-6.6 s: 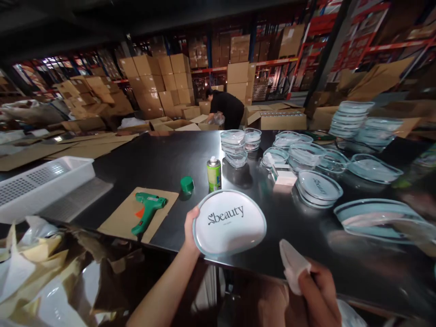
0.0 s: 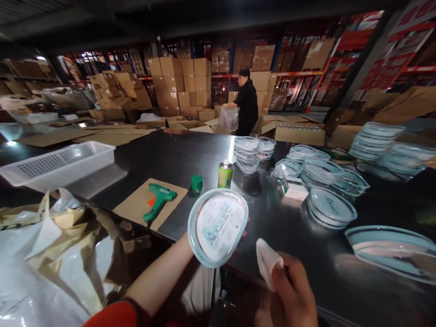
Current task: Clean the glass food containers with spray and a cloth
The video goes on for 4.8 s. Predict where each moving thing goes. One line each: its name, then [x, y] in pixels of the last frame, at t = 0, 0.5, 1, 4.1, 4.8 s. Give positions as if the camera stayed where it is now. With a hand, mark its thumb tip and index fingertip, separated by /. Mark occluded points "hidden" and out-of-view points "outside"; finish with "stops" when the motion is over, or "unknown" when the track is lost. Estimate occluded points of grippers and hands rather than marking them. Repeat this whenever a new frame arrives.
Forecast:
clear oval container with light blue trim and 'beauty' logo: [218, 227] [224, 228] [231, 229] [238, 221] [246, 226]
white wiping cloth: hidden [255, 240] [282, 262] hidden hidden

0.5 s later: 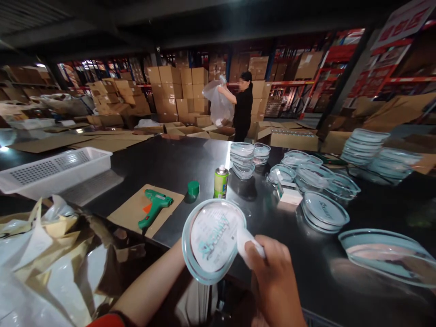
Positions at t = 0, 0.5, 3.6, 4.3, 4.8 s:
clear oval container with light blue trim and 'beauty' logo: [219, 234] [225, 234] [232, 226] [239, 231] [231, 233]
white wiping cloth: [248, 245] [276, 268] hidden hidden [278, 268]
right hand: [256, 259]/[242, 248] [272, 274]/[267, 266] unknown

